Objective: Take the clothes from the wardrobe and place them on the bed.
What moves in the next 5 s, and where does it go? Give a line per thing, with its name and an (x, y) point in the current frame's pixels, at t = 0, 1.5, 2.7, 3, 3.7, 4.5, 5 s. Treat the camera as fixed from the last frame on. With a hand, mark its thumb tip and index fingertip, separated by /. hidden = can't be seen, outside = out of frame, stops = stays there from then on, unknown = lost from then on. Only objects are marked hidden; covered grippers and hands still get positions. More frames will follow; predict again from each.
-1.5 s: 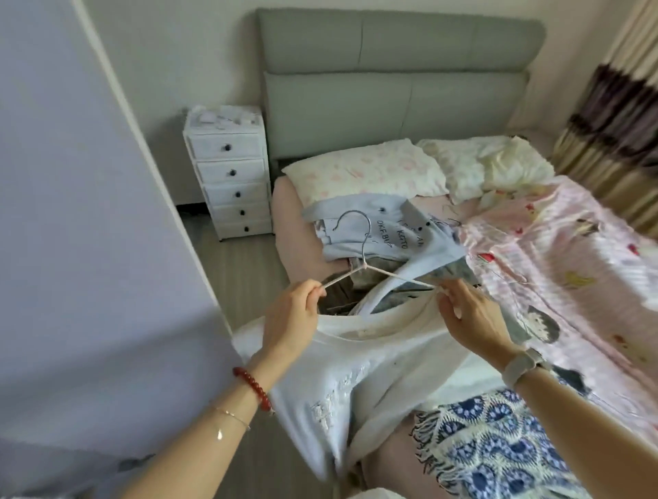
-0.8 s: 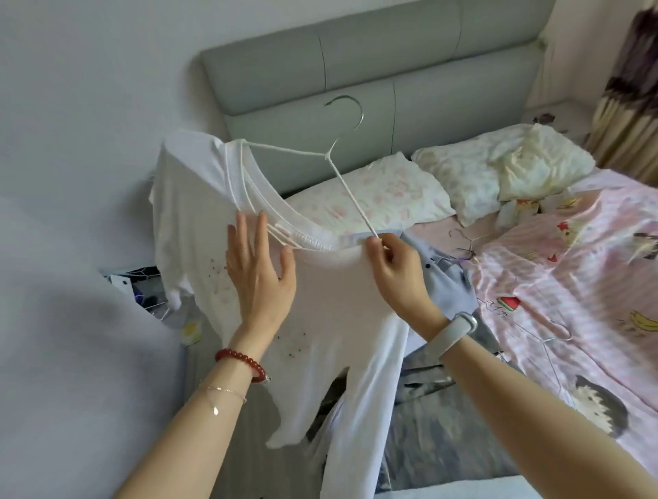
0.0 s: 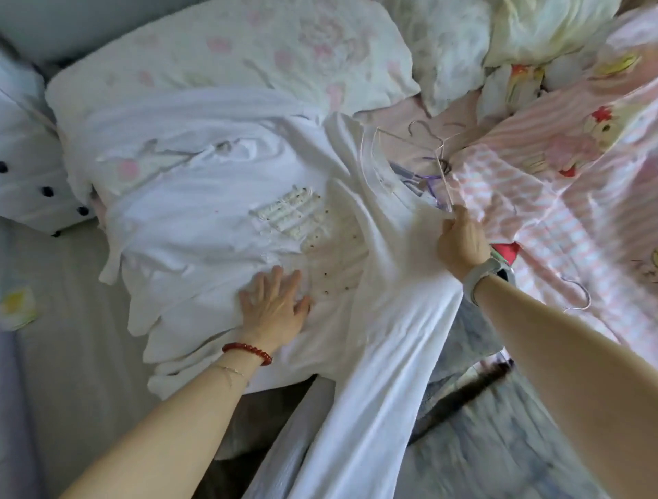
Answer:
white long-sleeved shirt on a white hanger: (293, 252) (282, 174) stops

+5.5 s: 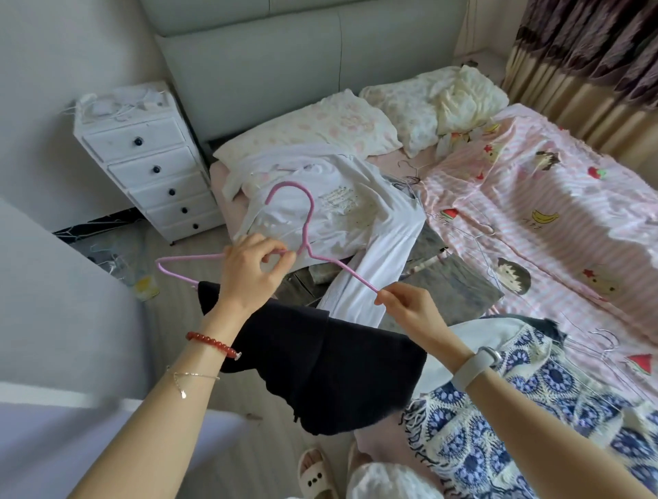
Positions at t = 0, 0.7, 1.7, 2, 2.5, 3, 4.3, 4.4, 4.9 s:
white long-sleeved shirt on a white hanger: (329, 211) (341, 215) (336, 209) (338, 212) (319, 204) (324, 190) stops
black trousers on a pink hanger: (319, 360) (276, 284) (254, 289) (257, 288) (257, 279) (281, 226) (473, 194) (450, 211) (426, 222)
left hand: (293, 247)/(288, 256) (263, 284)/(244, 301) (247, 286)/(231, 308) (249, 281)/(233, 312) (250, 269)/(230, 300) (278, 221)/(254, 244) (417, 252)/(412, 232) (411, 264)/(405, 247) (386, 265)/(384, 252)
right hand: (378, 289)/(375, 305) (344, 279)/(354, 295) (330, 302)/(325, 282) (331, 300)/(316, 291) (304, 196)/(302, 176) (311, 249)/(302, 253) (530, 216)/(523, 216) (511, 232)/(507, 227) (445, 252)/(448, 241)

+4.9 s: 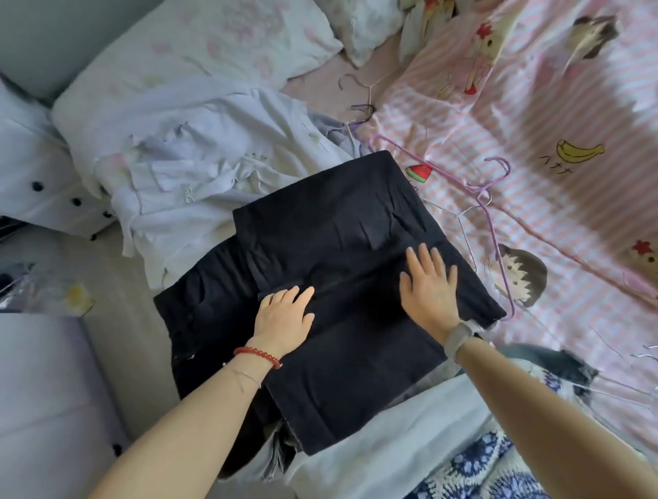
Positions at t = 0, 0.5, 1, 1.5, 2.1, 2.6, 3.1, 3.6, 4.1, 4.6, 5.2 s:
left hand: (311, 307)/(309, 278) outside unknown
right hand: (404, 272)/(411, 246) (181, 491)/(176, 447) outside unknown

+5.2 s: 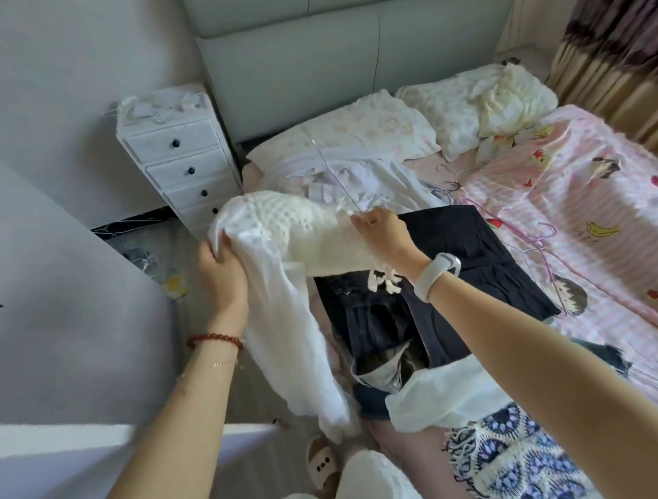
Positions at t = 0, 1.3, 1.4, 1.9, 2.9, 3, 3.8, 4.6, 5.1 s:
white crochet-top dress on a wire hanger: (278, 268) (328, 113) (330, 133) (325, 150) (318, 148) stops
left hand: (217, 230)/(228, 240) (325, 69)/(321, 78) (338, 95)/(334, 94) (319, 146)/(325, 132) (325, 157)/(320, 145) (336, 180)/(331, 166) (353, 444)/(341, 414) unknown
right hand: (354, 215)/(372, 231) (390, 94)/(386, 97) (397, 103)/(395, 106) (403, 133)/(406, 125) (388, 168)/(389, 159) (392, 188)/(391, 177) (429, 428)/(413, 404) outside unknown

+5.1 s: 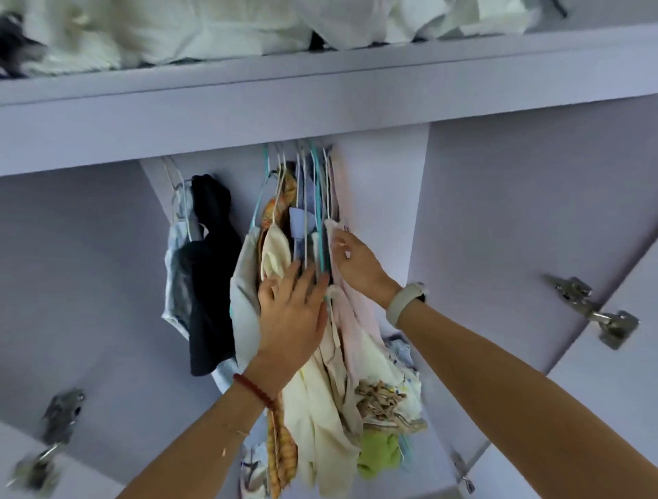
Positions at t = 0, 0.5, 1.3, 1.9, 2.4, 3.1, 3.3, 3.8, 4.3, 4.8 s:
pink printed T-shirt on a white hanger: (352, 298) (364, 284) (461, 404) outside hidden hidden hidden hidden hidden hidden
left hand: (321, 299)/(320, 278) (318, 300)/(318, 277) (428, 346)/(426, 309) outside unknown
right hand: (335, 245)/(330, 239) (367, 223)/(368, 218) (530, 417)/(525, 434) unknown

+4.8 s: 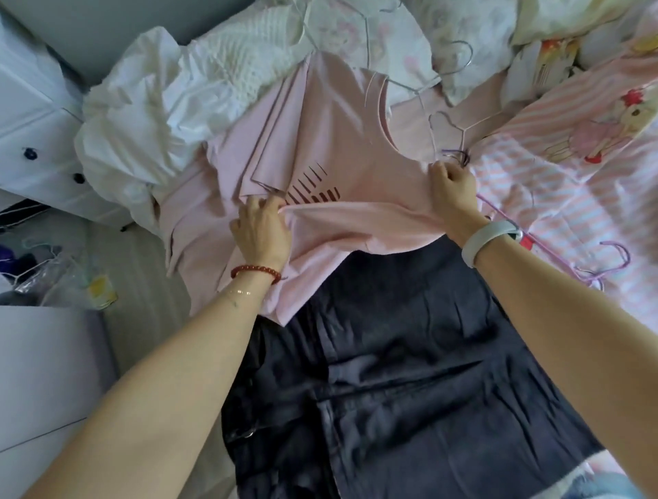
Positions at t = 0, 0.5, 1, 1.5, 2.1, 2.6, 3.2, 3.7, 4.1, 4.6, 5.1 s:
pink printed T-shirt on a white hanger: (303, 196) (286, 209) stops
left hand: (276, 214)/(278, 200) (326, 289)/(312, 260) (335, 334)/(329, 331) (236, 422)/(230, 385) outside unknown
right hand: (438, 165)/(431, 182) (408, 251)/(421, 230) (417, 319)/(417, 289) (291, 395)/(295, 354) outside unknown

